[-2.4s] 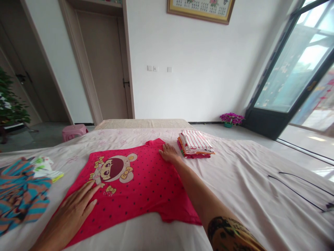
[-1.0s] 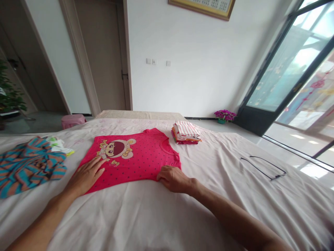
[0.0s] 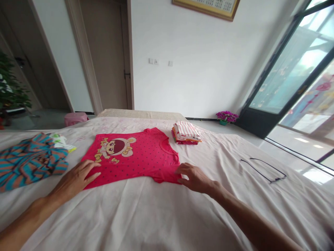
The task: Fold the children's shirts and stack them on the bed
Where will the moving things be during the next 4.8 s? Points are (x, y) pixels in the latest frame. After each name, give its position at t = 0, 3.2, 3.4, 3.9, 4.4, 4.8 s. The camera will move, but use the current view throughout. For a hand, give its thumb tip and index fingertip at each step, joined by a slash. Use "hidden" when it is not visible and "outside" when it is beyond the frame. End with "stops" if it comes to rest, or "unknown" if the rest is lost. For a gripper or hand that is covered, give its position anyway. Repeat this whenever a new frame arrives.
pink children's T-shirt with cartoon print: (137, 155) (134, 148) (135, 150) (133, 148) (131, 159) (132, 158)
right hand: (179, 178)/(175, 176) (178, 155)/(173, 152) (183, 151)/(177, 148) (172, 153)/(170, 156) (188, 168)/(184, 162) (184, 166)/(180, 165)

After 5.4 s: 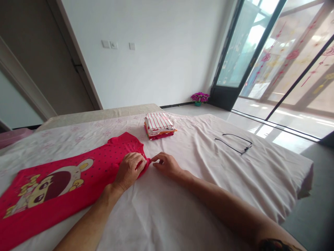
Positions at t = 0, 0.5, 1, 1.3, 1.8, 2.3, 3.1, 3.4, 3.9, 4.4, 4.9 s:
pink children's T-shirt with cartoon print: (89, 178) (89, 178) (89, 179) (90, 179) (90, 179) (88, 179) (88, 179) (88, 176) (89, 177) (87, 177) (82, 178)
left hand: (146, 161)/(145, 163) (147, 162)/(147, 163) (136, 157)/(134, 152) (136, 156)/(135, 155) (136, 155)/(137, 152) (122, 178)/(129, 168) (85, 194)/(90, 178) (100, 169)/(103, 168) (106, 166)/(108, 166) (107, 164)/(110, 163) (113, 174)/(117, 163)
right hand: (156, 165)/(151, 161) (156, 165)/(153, 164) (157, 169)/(155, 165) (155, 167)/(154, 166) (157, 167)/(159, 168) (145, 183)/(136, 167) (124, 155)/(123, 156) (125, 159)/(126, 158) (126, 158)/(127, 158) (128, 155)/(129, 154) (129, 156)/(128, 157)

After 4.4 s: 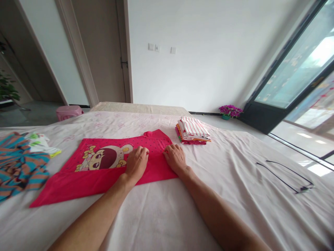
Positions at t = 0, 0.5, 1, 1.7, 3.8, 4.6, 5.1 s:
pink children's T-shirt with cartoon print: (129, 161) (126, 161) (126, 161) (130, 161) (129, 169) (127, 171) (122, 168)
left hand: (147, 155)/(149, 155) (153, 166)/(155, 157) (95, 167)/(99, 155) (90, 140)/(95, 138) (103, 165)/(106, 163) (160, 163)/(165, 162) (72, 163)/(79, 161)
right hand: (164, 152)/(165, 152) (165, 154)/(163, 154) (165, 154)/(163, 154) (160, 131)/(159, 128) (181, 153)/(174, 150) (172, 144)/(168, 139) (160, 159)/(158, 159)

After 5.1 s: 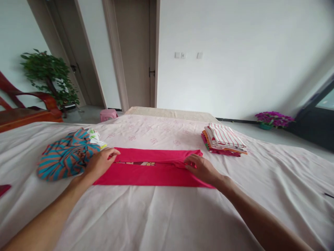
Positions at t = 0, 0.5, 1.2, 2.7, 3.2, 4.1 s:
pink children's T-shirt with cartoon print: (152, 167) (149, 166) (149, 167) (160, 169) (160, 169) (157, 170)
left hand: (116, 156)/(120, 155) (106, 160)/(111, 157) (105, 163)/(107, 163) (199, 169)/(200, 170) (201, 172)/(202, 173) (202, 174)/(206, 172)
right hand: (187, 165)/(185, 164) (179, 164)/(178, 166) (181, 166)/(181, 171) (204, 152)/(201, 153) (205, 153)/(202, 152) (209, 151)/(203, 147)

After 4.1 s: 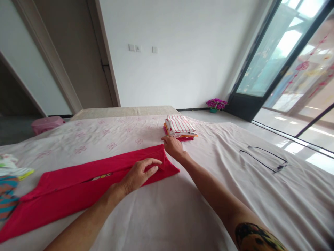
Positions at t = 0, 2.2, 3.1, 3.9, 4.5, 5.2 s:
pink children's T-shirt with cartoon print: (112, 178) hidden hidden (133, 169) (130, 171) (140, 167)
right hand: (166, 141)/(162, 139) (133, 171)/(132, 160) (138, 167)/(134, 162) (128, 182)/(122, 170) (141, 167)/(138, 169) (118, 155)/(117, 152)

